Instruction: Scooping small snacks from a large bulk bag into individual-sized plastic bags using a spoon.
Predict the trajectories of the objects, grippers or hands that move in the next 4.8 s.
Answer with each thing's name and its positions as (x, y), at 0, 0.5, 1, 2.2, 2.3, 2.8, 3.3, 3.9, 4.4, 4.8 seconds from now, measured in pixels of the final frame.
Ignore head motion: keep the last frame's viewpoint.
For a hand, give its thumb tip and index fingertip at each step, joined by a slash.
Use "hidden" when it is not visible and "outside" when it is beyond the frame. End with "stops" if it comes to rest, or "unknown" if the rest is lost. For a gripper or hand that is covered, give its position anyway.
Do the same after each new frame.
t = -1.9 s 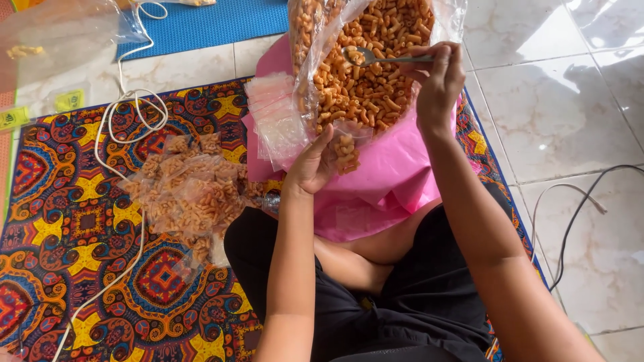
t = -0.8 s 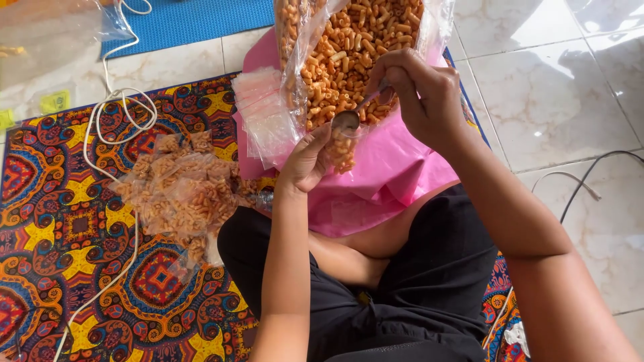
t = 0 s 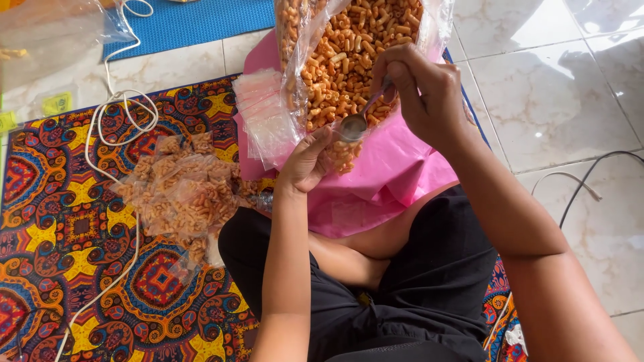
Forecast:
metal spoon: (369, 105) (384, 69) (389, 63) (387, 62) (380, 70) (390, 66) (378, 78) (389, 70) (394, 65) (396, 70)
small clear zip bag: (344, 150) (343, 151) (341, 149) (345, 123) (347, 126) (346, 125) (352, 119) (350, 116) (354, 120) (355, 123)
left hand: (326, 133)/(339, 130) (323, 131)/(345, 124) (319, 127)/(344, 121) (328, 105)/(346, 105) (329, 105)/(353, 105) (327, 105)/(344, 105) (330, 104)/(343, 100) (329, 98)/(350, 95) (349, 121)/(353, 111) (352, 126)/(354, 107)
right hand: (391, 64)/(377, 71) (414, 45)/(406, 51) (443, 44)/(428, 49) (449, 19)/(429, 21) (435, 31)/(416, 34) (460, 25)/(438, 27) (422, 38)/(406, 44) (442, 24)/(423, 30) (453, 18)/(432, 26) (463, 28)/(441, 34)

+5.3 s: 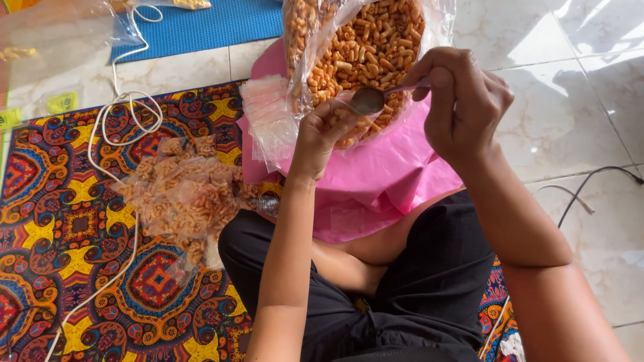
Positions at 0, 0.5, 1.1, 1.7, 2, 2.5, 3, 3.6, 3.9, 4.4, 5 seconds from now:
metal spoon: (394, 89) (442, 89) (396, 117) (402, 142) hidden hidden hidden (357, 122) (367, 131) (390, 152) (431, 188)
small clear zip bag: (353, 123) (351, 128) (353, 133) (346, 151) (236, 180) hidden hidden hidden hidden hidden hidden
small clear zip bag: hidden hidden hidden hidden hidden hidden (268, 124) (270, 125) (289, 106) (339, 111) (339, 151)
left hand: (355, 119)/(354, 98) (347, 105)/(349, 117) (353, 119)/(353, 106) (335, 145)/(336, 142) (208, 162)/(217, 152) (232, 119)/(219, 114) (245, 110)/(243, 104) (256, 117)/(258, 109) (270, 124)/(266, 113) (306, 126)/(306, 127) (348, 160)/(344, 162)
right hand: (438, 62)/(420, 68) (553, 17)/(493, 51) (363, 120)/(367, 117) (366, 140)/(371, 143) (387, 129)/(377, 132) (373, 123)/(371, 127) (382, 128)/(379, 133) (270, 101)/(269, 101) (312, 70)/(311, 74) (381, 110)/(382, 106) (351, 157)/(351, 159)

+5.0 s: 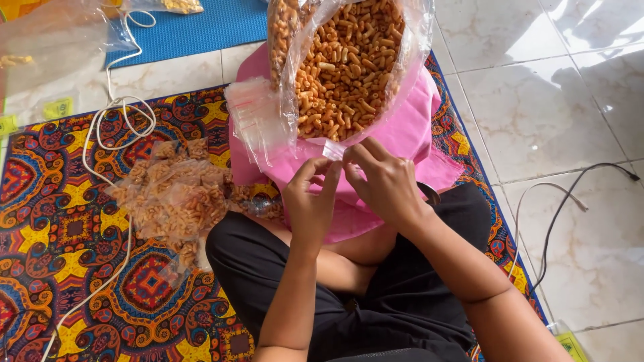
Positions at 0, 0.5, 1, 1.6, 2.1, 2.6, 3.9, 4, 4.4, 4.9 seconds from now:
metal spoon: (425, 190) (416, 188) (421, 189) (418, 193) (425, 186) (431, 179) (414, 169) (417, 170) (409, 134) (399, 89)
small clear zip bag: (334, 155) (323, 167) (328, 157) (330, 159) (332, 157) (335, 159) (352, 140) (355, 140) (336, 179) (350, 161)
left hand: (342, 164)/(339, 165) (331, 167)/(331, 172) (338, 161)/(339, 164) (344, 162)/(341, 167) (339, 160)/(340, 167) (337, 161)/(333, 178) (339, 166)/(331, 138) (337, 167)/(332, 140) (340, 149)/(359, 143) (347, 151)/(362, 148)
right hand: (346, 161)/(346, 163) (337, 177)/(336, 160) (356, 164)/(348, 158) (351, 165)/(346, 157) (343, 172)/(344, 155) (359, 166)/(351, 164) (364, 162)/(364, 141) (367, 158)/(369, 141) (355, 197)/(344, 171) (366, 161)/(362, 154)

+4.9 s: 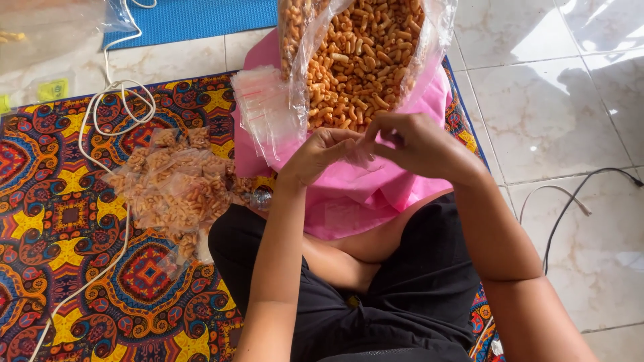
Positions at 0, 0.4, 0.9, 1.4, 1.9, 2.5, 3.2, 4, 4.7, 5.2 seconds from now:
metal spoon: (413, 77) (406, 37) (391, 43) (386, 63) (412, 60) (377, 64) (367, 70) (368, 79) (374, 76) (404, 56)
small clear zip bag: (356, 152) (348, 139) (352, 138) (344, 134) stops
left hand: (354, 141)/(369, 139) (336, 132)/(357, 124) (340, 134)/(354, 122) (327, 126)/(346, 118) (329, 126)/(346, 123) (330, 120)/(348, 118) (325, 117)/(344, 115) (326, 120)/(343, 121) (328, 121)/(344, 122) (329, 121)/(350, 119)
right hand: (373, 152)/(370, 145) outside/(421, 1) (419, 39)/(409, 42) (430, 48)/(418, 51) (461, 19)/(448, 19) (410, 8)/(399, 12) (389, 20)/(375, 16) (392, 33)/(380, 29) (406, 30)/(399, 28) (467, 4)/(452, 2)

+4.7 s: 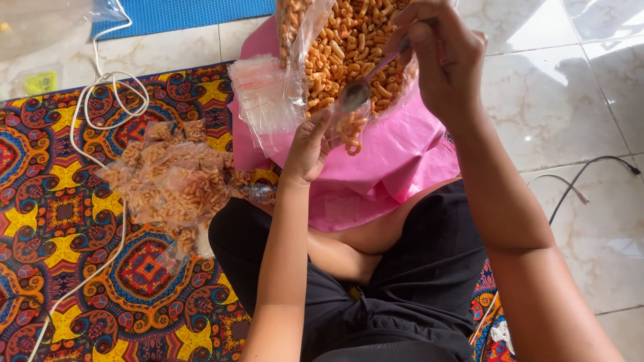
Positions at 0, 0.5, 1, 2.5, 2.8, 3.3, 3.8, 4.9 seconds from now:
metal spoon: (376, 70) (405, 50) (368, 55) (370, 80) (371, 78) (375, 74) (379, 83) (400, 52)
left hand: (328, 117)/(344, 118) (329, 117)/(350, 115) (326, 117)/(343, 112) (326, 116)/(338, 118) (329, 118)/(344, 117) (326, 119)/(333, 130) stops
right hand: (410, 23)/(402, 21) outside (397, 48)/(390, 47) (401, 43)/(389, 47) (405, 35)/(390, 36) (410, 31)/(395, 37) (414, 40)/(398, 38) (460, 25)/(446, 28)

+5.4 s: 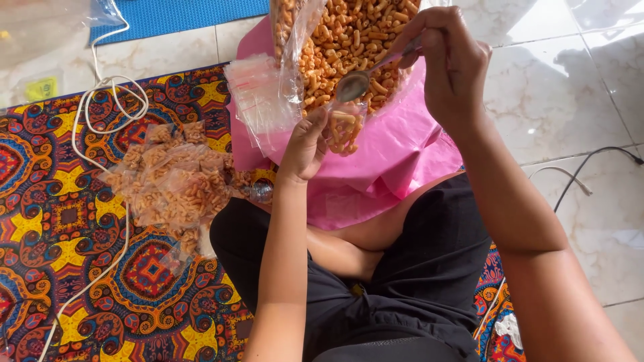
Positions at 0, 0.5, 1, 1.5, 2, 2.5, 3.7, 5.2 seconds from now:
metal spoon: (380, 65) (369, 87) (373, 61) (362, 51) (370, 53) (394, 63) (383, 83) (369, 55)
left hand: (322, 115)/(328, 127) (323, 116)/(331, 125) (324, 111)/(344, 102) (323, 113)/(342, 104) (324, 114)/(344, 104) (323, 113)/(333, 121) (327, 118)/(334, 128) (325, 116)/(345, 102)
right hand: (429, 30)/(412, 28) (400, 46)/(388, 51) (408, 40)/(398, 44) (402, 38)/(394, 42) (417, 37)/(406, 40) (458, 21)/(438, 28) (434, 46)/(422, 46) (420, 43)/(410, 46)

